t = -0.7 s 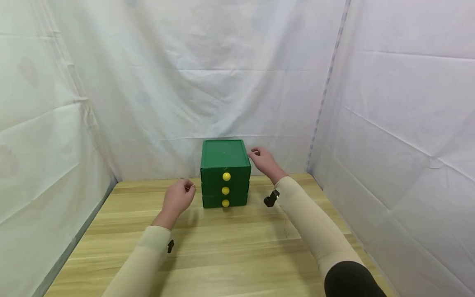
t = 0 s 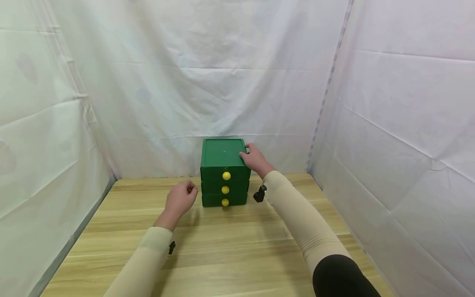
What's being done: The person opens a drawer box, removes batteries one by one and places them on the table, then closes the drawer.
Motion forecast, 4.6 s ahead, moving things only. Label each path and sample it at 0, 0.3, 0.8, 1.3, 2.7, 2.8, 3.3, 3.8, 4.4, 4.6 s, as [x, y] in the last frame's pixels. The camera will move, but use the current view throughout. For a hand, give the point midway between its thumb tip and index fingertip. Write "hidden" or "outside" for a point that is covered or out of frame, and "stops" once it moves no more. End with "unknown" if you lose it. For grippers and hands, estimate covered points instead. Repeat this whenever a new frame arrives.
left hand: [195, 190] [196, 190] [208, 185] [223, 179] [229, 177] [229, 177] [229, 177] [229, 179] [229, 182] [229, 183]

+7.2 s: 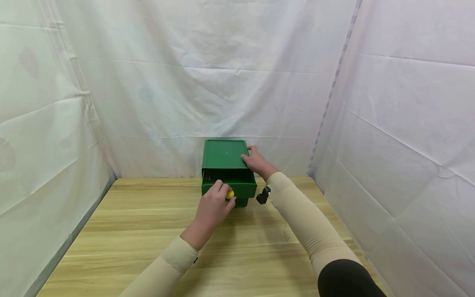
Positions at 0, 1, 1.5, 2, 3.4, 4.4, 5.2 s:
left hand: [233, 197] [233, 199] [233, 200] [233, 199] [220, 181] [215, 184] [214, 183]

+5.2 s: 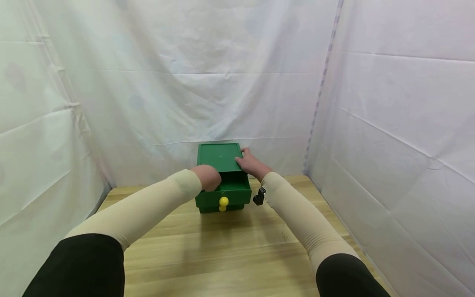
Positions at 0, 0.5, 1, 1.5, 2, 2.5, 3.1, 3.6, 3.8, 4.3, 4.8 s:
left hand: [209, 187] [210, 187] [211, 188] [213, 188] [212, 188] [211, 188] [212, 184] [199, 173] [197, 171] [173, 169] [169, 164]

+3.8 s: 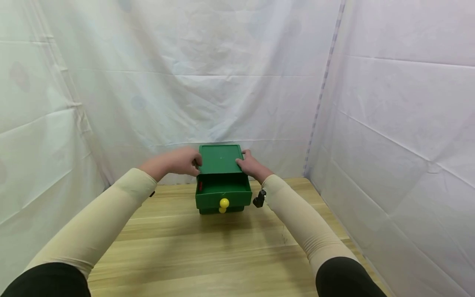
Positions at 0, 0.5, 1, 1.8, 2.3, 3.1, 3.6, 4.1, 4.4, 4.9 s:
left hand: [198, 171] [174, 169] [171, 164] [160, 159] [160, 163] [159, 162] [159, 168] [161, 176] [161, 178] [163, 184]

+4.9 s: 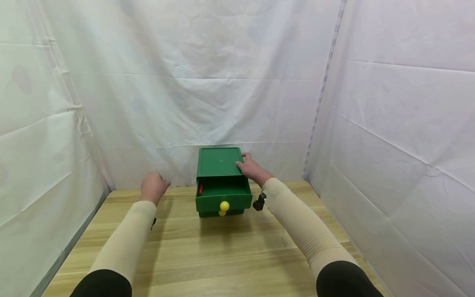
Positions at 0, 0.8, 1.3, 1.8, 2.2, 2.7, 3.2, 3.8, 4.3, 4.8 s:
left hand: [163, 186] [165, 198] [164, 199] [164, 205] [164, 206] [164, 206] [164, 206] [162, 198] [168, 182] [179, 175]

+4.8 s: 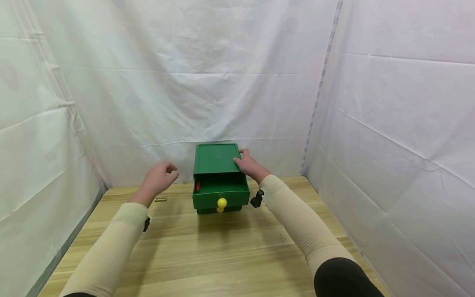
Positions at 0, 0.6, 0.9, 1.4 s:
left hand: [175, 172] [187, 168] [193, 170] [206, 178]

